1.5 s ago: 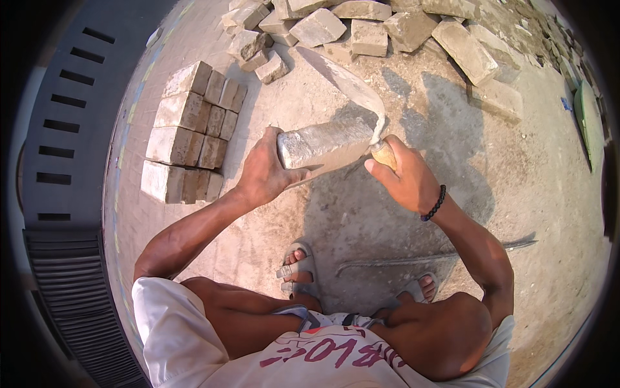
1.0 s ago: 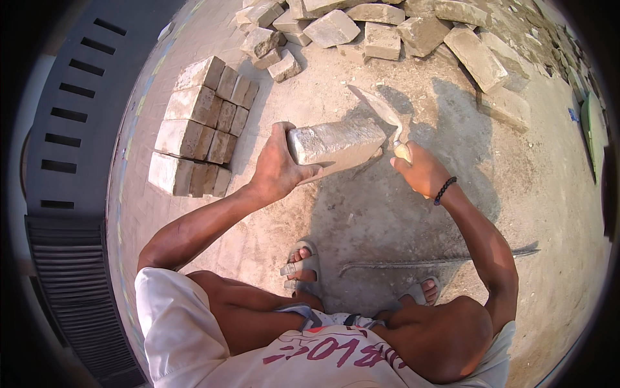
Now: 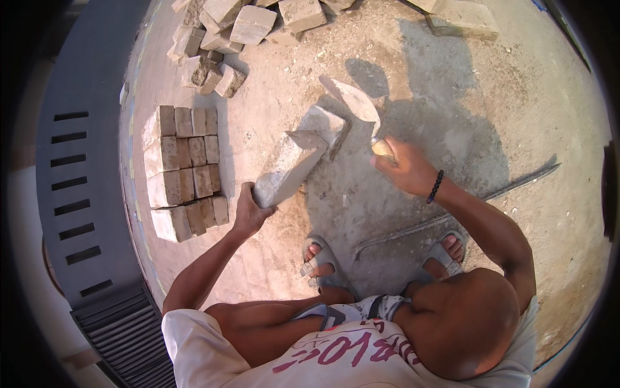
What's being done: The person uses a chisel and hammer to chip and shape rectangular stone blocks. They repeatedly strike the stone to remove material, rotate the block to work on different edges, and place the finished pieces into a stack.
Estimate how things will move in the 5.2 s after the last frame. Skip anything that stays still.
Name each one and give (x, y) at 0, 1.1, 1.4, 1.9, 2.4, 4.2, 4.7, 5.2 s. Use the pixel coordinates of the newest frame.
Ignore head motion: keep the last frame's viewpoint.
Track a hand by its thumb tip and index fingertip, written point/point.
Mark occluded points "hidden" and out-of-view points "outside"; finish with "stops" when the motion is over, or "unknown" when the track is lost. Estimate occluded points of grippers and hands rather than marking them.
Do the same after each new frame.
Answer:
metal trowel with wooden handle: (360, 105) (339, 138) (389, 89) (319, 96) (335, 113) (484, 215) (489, 169) (426, 147)
pale rectangular stone block: (289, 169) (296, 166) (260, 188) (290, 197) (274, 213) (152, 217) stops
mortar-crusted rectangular stone block: outside outside outside outside outside outside (398, 59) (373, 149)
left hand: (275, 207)/(255, 185) (296, 188)/(274, 165) (241, 183)/(265, 172) (259, 197)/(285, 176) (249, 222)/(265, 202) outside (386, 54)/(374, 46) (383, 138)/(367, 99)
right hand: (374, 161)/(384, 154) (365, 178)/(375, 169) (387, 162)/(394, 151) (348, 162)/(355, 144) (370, 164)/(380, 147) (472, 235)/(482, 227) (470, 218)/(477, 209) (426, 208)/(431, 191)

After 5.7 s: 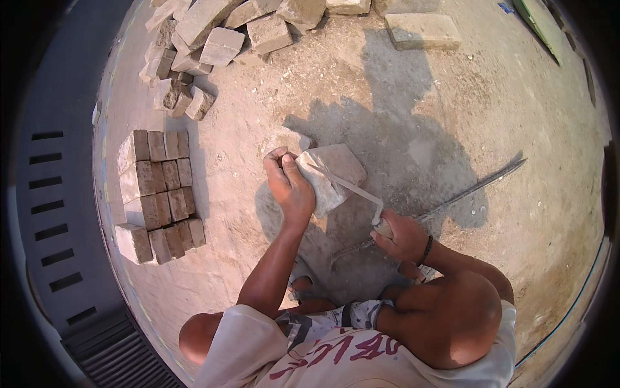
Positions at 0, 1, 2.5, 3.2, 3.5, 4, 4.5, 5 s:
metal trowel with wooden handle: (351, 187) (366, 164) (337, 161) (377, 198) (371, 195) (373, 175) (374, 171) (378, 188)
mortar-crusted rectangular stone block: (331, 177) (331, 178) (319, 187) (316, 188) (316, 185) (320, 182) stops
left hand: (285, 156)/(285, 151) (279, 157)/(281, 151) (274, 173)/(275, 165) (289, 186)/(282, 185) (290, 184)/(285, 184) (292, 176)/(286, 176) stops
right hand: (381, 225)/(386, 210) (372, 209)/(378, 198) (368, 207)/(372, 192) (406, 239)/(409, 220) (403, 240)/(406, 221) (403, 228)/(408, 207) (410, 226)/(410, 204) (416, 232)/(417, 212)

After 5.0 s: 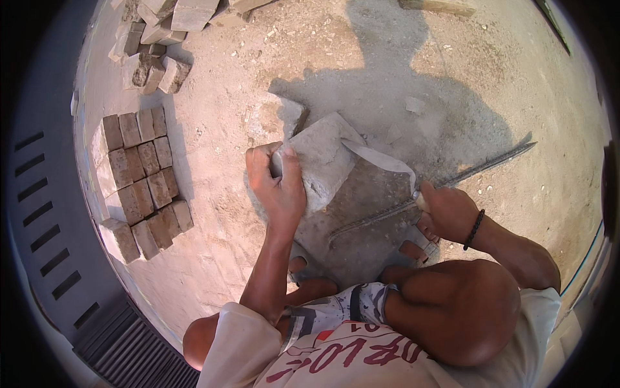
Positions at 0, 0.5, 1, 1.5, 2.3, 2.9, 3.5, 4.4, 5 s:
metal trowel with wooden handle: (386, 162) (363, 98) (351, 117) (338, 120) (346, 126) (346, 106) (344, 95) (338, 127) (330, 118)
left hand: (288, 149)/(282, 148) (286, 147)/(281, 147) (295, 144)/(289, 146) (286, 143)/(284, 147) (279, 140)/(281, 145) (269, 145)/(276, 148) stops
right hand: (426, 214)/(428, 192) (393, 165)/(398, 147) (375, 167)/(381, 156) (370, 177)/(376, 166) (374, 175)/(379, 162) (373, 177)/(375, 159) (370, 193)/(371, 176) (373, 193)/(376, 183) (362, 191)/(366, 178)

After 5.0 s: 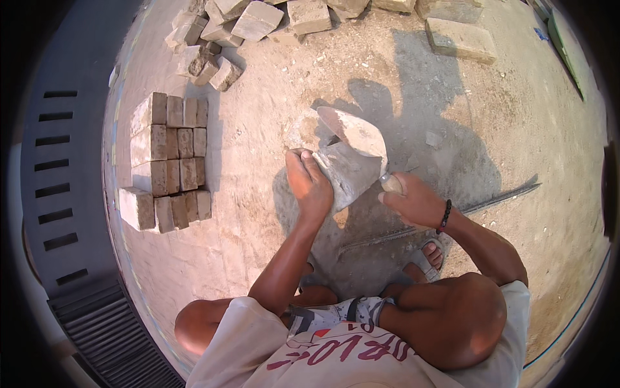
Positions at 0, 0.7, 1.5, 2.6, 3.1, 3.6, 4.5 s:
metal trowel with wooden handle: (361, 137) (373, 155) (371, 150) (371, 166) (395, 146) (396, 165) (395, 158)
left hand: (307, 150)/(311, 153) (310, 150)/(315, 153) (313, 150)/(312, 148) (301, 155)/(303, 151) (298, 154)/(302, 152) (299, 154)/(304, 150) (294, 157)/(298, 151)
right hand: (380, 201)/(383, 194) (387, 214)/(392, 209) (386, 212)/(389, 199) (391, 223)/(397, 213) (398, 204)/(403, 199) (397, 206)/(399, 202) (393, 204)/(394, 203)

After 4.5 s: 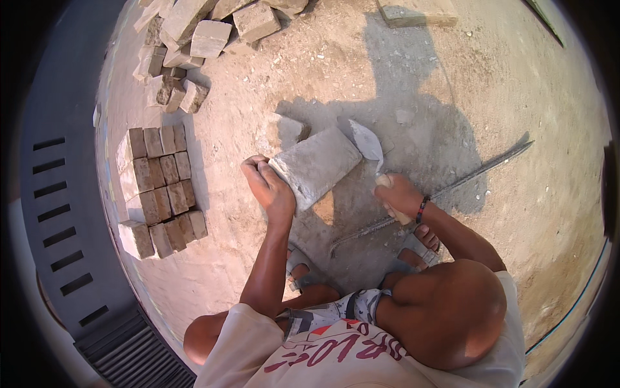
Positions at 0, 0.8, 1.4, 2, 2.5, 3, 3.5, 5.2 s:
metal trowel with wooden handle: (368, 145) (375, 153) (358, 169) (381, 148) (339, 140) (373, 149) (296, 99) (258, 170)
mortar-crusted rectangular stone block: (316, 166) (316, 168) (322, 164) (320, 165) (320, 168) (328, 161) (264, 143) (264, 152)
left hand: (261, 165)/(265, 159) (264, 165)/(267, 158) (268, 156)/(271, 150) (274, 163)/(270, 154) (279, 167)/(266, 155) (298, 183)/(324, 147) (260, 169)/(224, 146) (265, 176)/(222, 161)
right hand: (374, 192)/(377, 190) (382, 196)/(389, 185) (375, 216)/(380, 202) (392, 202)/(398, 186) (376, 193)/(380, 178) (388, 192)/(392, 183) (335, 186)/(338, 159) (328, 192)/(330, 172)

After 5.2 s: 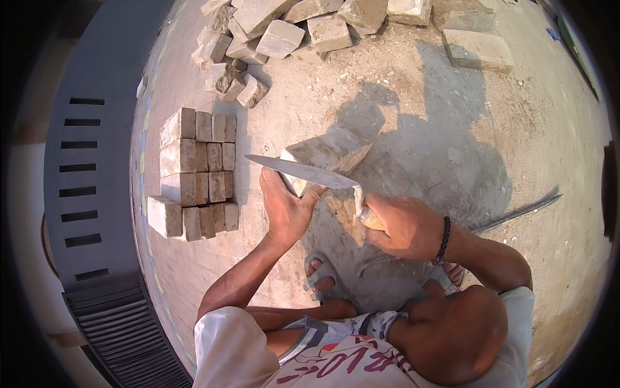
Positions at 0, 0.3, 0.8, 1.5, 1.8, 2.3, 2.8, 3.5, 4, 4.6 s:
metal trowel with wooden handle: (315, 176) (389, 103) (337, 125) (366, 116) (350, 144) (316, 116) (342, 143) (357, 138) (337, 78) (329, 91)
mortar-crusted rectangular stone block: (325, 159) (301, 143) (295, 154) (299, 155) (305, 150) (297, 159) (302, 151) (310, 133) (308, 125) (308, 135)
left hand: (321, 183)/(281, 159) (273, 145)/(243, 130) (270, 163)/(247, 151) (270, 139)/(262, 141) (274, 137)/(269, 147) (260, 149)/(260, 163) (304, 166)/(262, 135) (307, 146)/(269, 105) (322, 137)/(294, 127) (323, 137)/(284, 124)
right hand: (378, 210)/(382, 192) (395, 165)/(403, 157) (359, 182)/(365, 167) (367, 183)/(373, 169) (356, 187)/(360, 181) (340, 198)/(346, 184) (355, 192)/(359, 182) (367, 186)/(372, 174) (389, 118)/(387, 100) (400, 132)/(394, 108)

